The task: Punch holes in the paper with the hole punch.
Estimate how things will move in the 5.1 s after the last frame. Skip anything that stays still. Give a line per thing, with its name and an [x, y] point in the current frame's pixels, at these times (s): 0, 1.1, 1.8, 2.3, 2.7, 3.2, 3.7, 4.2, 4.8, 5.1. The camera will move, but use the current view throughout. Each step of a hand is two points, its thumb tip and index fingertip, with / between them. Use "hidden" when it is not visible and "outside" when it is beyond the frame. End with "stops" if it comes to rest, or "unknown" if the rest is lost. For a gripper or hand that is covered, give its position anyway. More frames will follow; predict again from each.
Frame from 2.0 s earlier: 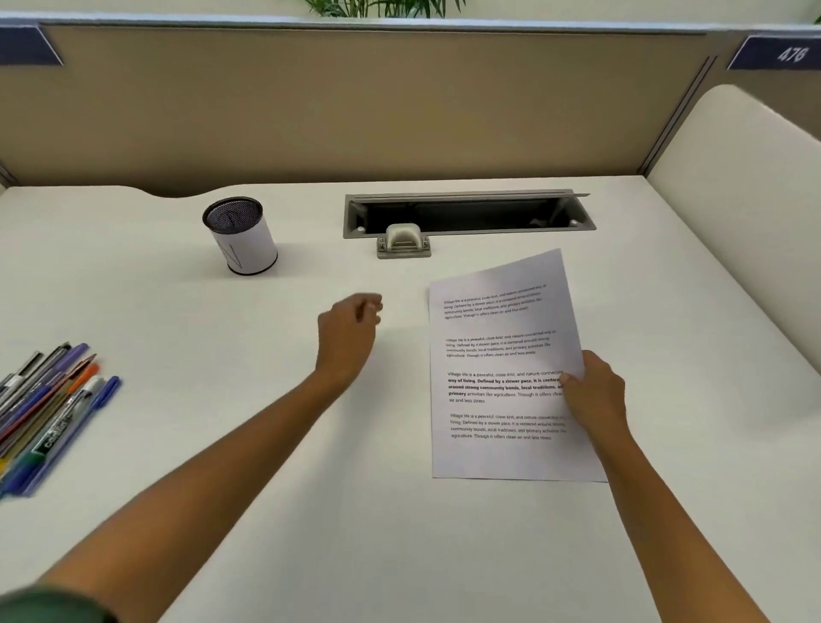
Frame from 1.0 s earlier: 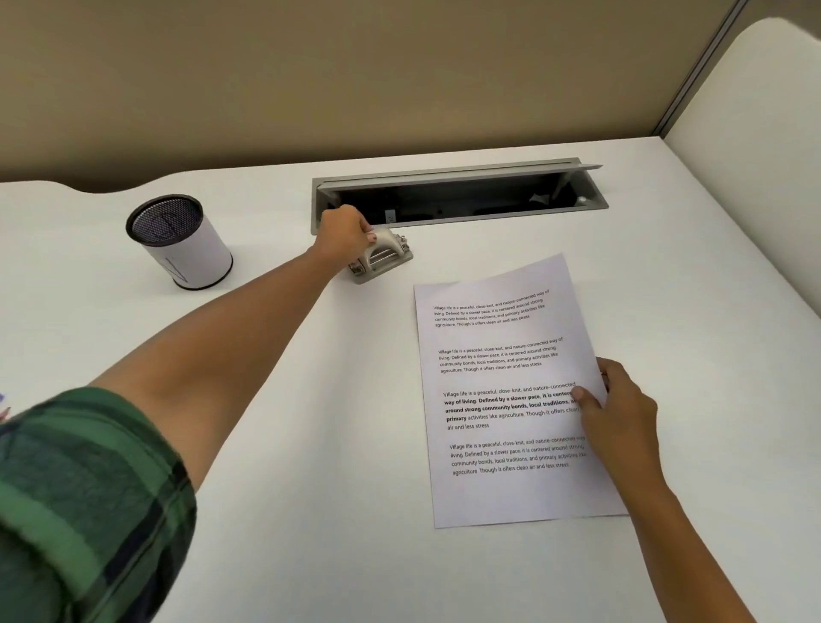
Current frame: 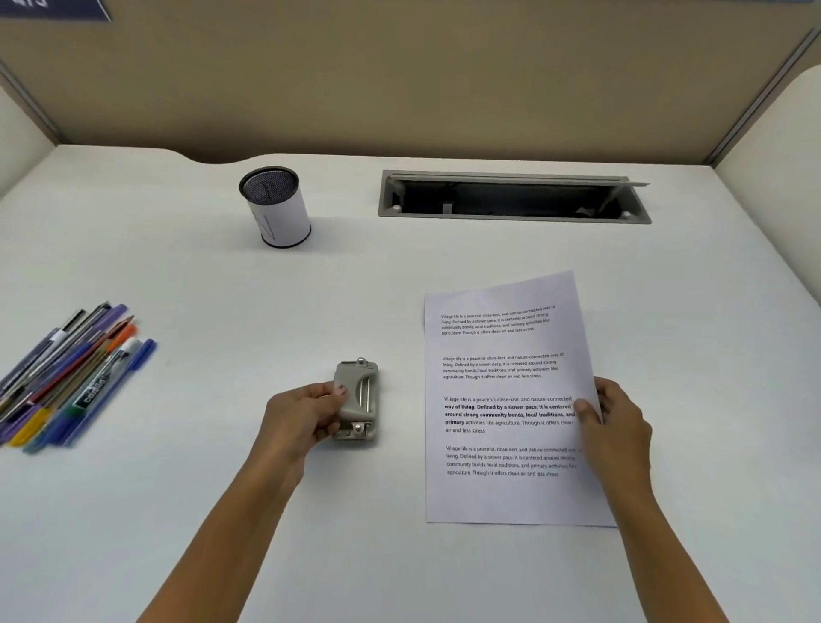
stack of printed white paper: [511, 399] [455, 411] [440, 415] stops
left hand: [346, 396]/[345, 395] [344, 392]/[334, 393] [343, 392]/[334, 392] [342, 392]/[334, 392] [341, 391]/[333, 391] [341, 392]/[334, 391] [342, 392]/[333, 391] [343, 394]/[333, 394] [342, 399]/[332, 400] [344, 403]/[322, 409]
right hand: [583, 405]/[580, 384] [525, 414]/[523, 392] [511, 420]/[508, 399] [510, 427]/[510, 405] [510, 428]/[512, 406] [508, 424]/[512, 403] stops

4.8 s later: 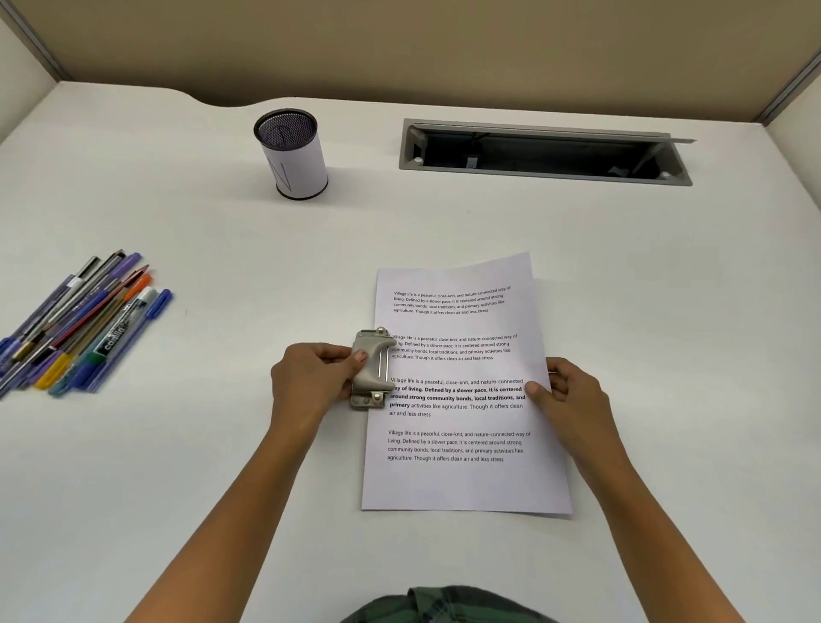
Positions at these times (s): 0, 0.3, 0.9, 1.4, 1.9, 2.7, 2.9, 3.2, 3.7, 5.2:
stack of printed white paper: [459, 382] [460, 381] [463, 382] [461, 383] [461, 384] [475, 386] [493, 384] [520, 374] [525, 367] [600, 244]
left hand: [363, 356]/[352, 357] [364, 361]/[341, 366] [356, 363]/[335, 363] [351, 365]/[334, 366] [360, 363]/[341, 367] [356, 352]/[353, 347] [357, 352]/[355, 347] [371, 323]/[358, 306] [428, 312]/[432, 315] [454, 245]/[458, 235]
right hand: [529, 386]/[527, 366] [529, 387]/[528, 366] [529, 387]/[527, 369] [530, 388]/[527, 370] [529, 387]/[527, 369] [543, 390]/[540, 371] [560, 393]/[559, 371] [587, 389]/[589, 365] [598, 381]/[599, 356] [687, 300]/[716, 299]

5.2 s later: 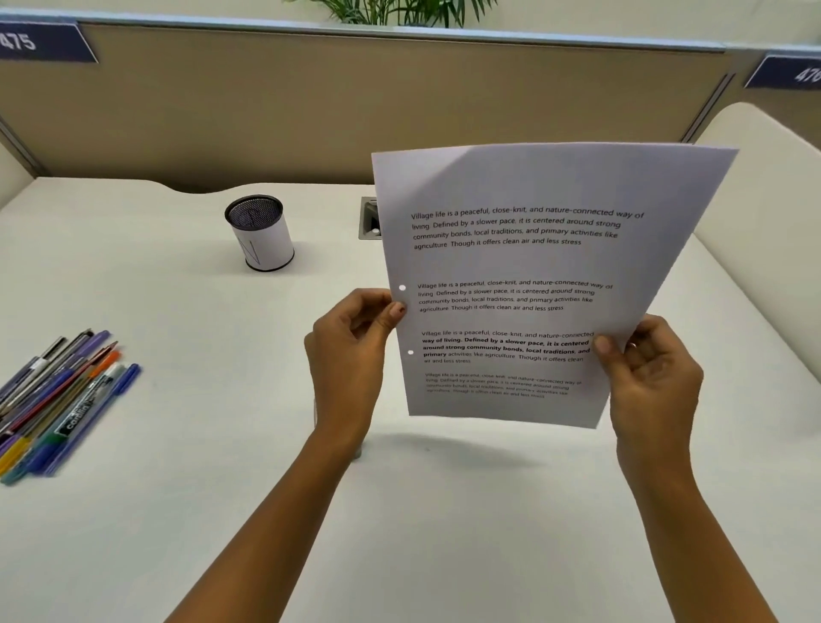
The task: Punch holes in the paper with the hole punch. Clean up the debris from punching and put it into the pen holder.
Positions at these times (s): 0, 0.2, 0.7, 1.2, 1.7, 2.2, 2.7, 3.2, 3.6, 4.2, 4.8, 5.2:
stack of printed white paper: [516, 295] [517, 287] [510, 317] [507, 319] [494, 259] [460, 242] [509, 290] [510, 326] [500, 342] [503, 333] [477, 315] [512, 293]
left hand: [400, 304]/[402, 296] [397, 300]/[399, 295] [394, 331]/[400, 326] [403, 353]/[405, 346] [389, 329]/[394, 318] [387, 342]/[386, 325] [360, 308]/[356, 277] [366, 313]/[372, 301] [376, 343]/[383, 337] [379, 334]/[382, 329] [372, 245]/[379, 246] [422, 207]/[386, 154]
right hand: [594, 336]/[610, 333] [589, 335]/[599, 338] [574, 357]/[577, 344] [561, 373]/[564, 357] [578, 366]/[588, 343] [560, 355]/[573, 326] [628, 333]/[641, 315] [641, 336]/[649, 323] [612, 367]/[618, 350] [603, 371]/[610, 353] [565, 299]/[594, 261] [627, 266]/[612, 270]

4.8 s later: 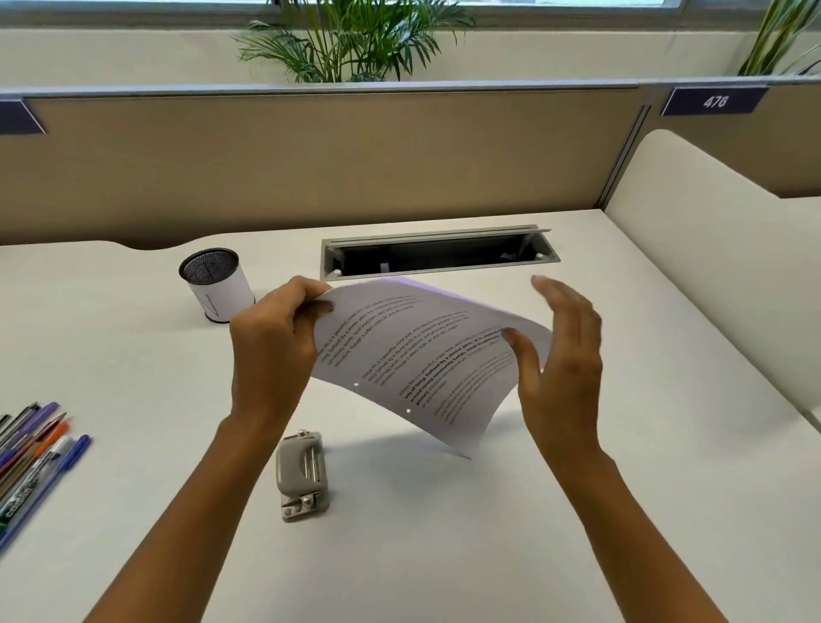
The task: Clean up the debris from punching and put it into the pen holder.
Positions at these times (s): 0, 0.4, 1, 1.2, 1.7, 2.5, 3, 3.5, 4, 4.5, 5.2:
stack of printed white paper: [426, 353] [461, 327] [566, 320] [571, 317] [576, 325] stops
grey metal hole punch: [301, 475] [301, 475] [301, 475] [301, 475] [301, 475] [301, 475] [301, 475] [301, 475] [302, 472] [309, 478] [216, 507]
left hand: [315, 295]/[323, 295] [358, 256]/[320, 209] [495, 401]/[459, 356] [494, 400]/[460, 360] [491, 401]/[462, 361] [490, 400]/[461, 362] [469, 393]/[455, 360] [294, 441]/[288, 419] [292, 454]/[284, 447] [299, 459]/[296, 447] [192, 493]/[191, 477]
right hand: [509, 329]/[530, 292] [562, 293]/[549, 297] [624, 311]/[625, 308] [628, 312]/[630, 311] [633, 310]/[650, 301] [593, 328]/[602, 310] [559, 335]/[569, 312] [413, 426]/[428, 378] [395, 453]/[405, 408] stops

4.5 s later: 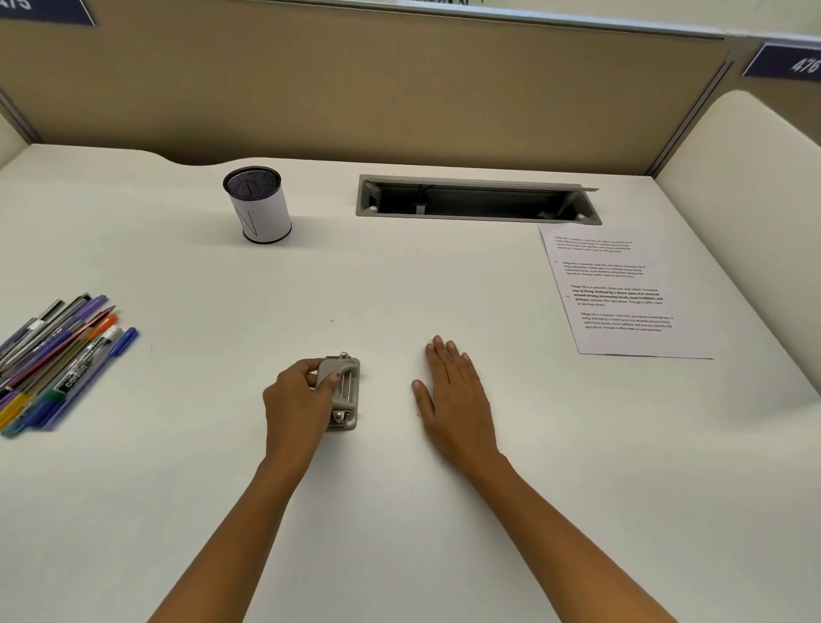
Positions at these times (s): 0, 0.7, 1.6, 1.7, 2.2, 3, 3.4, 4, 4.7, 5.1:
grey metal hole punch: [337, 392] [252, 404] stops
bunch of punched paper bits: hidden [334, 386] [334, 386] [334, 386] [334, 386] [334, 386] [334, 386] [324, 385] [312, 383] [319, 390]
left hand: [331, 372]/[328, 361] [233, 387]/[232, 374] [331, 448]/[312, 400] [327, 449]/[309, 402] [322, 452]/[308, 404] [333, 443]/[315, 395] stops
right hand: [421, 380]/[432, 341] [423, 379]/[433, 343] [393, 445]/[400, 397] [373, 449]/[380, 397] [326, 390]/[325, 342] [342, 351]/[326, 338] [379, 373]/[379, 341] [338, 373]/[322, 349] [330, 358]/[325, 362] [329, 380]/[329, 369]

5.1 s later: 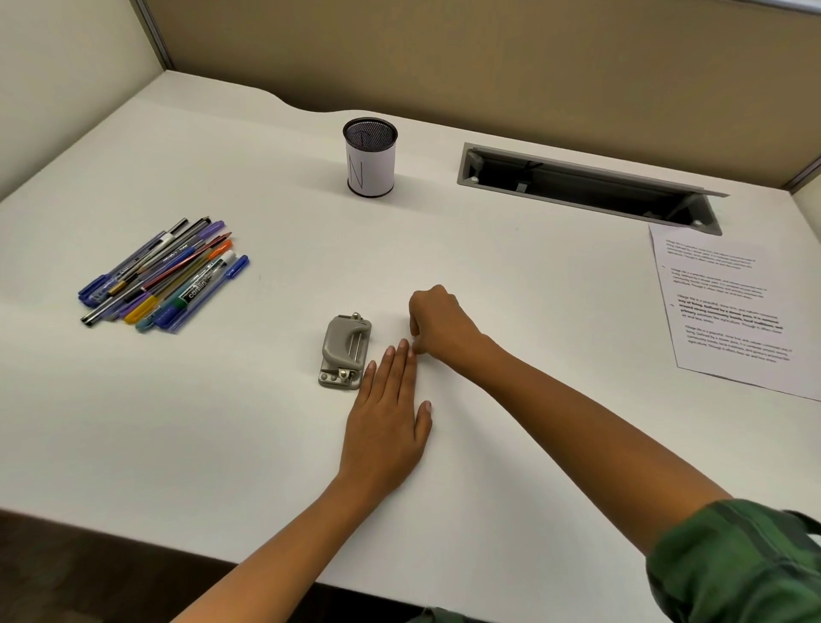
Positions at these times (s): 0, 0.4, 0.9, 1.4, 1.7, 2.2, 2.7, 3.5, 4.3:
bunch of punched paper bits: [416, 347] [465, 316] [443, 179] [378, 119] hidden hidden hidden hidden hidden
single tiny paper bit: [441, 293] [441, 293] [441, 293] [441, 293] [441, 293] [441, 293] [430, 312] [422, 245] [368, 100]
right hand: [418, 340]/[419, 330] [463, 312]/[465, 306] [435, 176]/[439, 172] [391, 98]/[379, 104] [394, 106]/[376, 103] [421, 253]/[421, 251] [431, 318]/[432, 317] [427, 240]/[426, 246] [399, 107]/[382, 109]

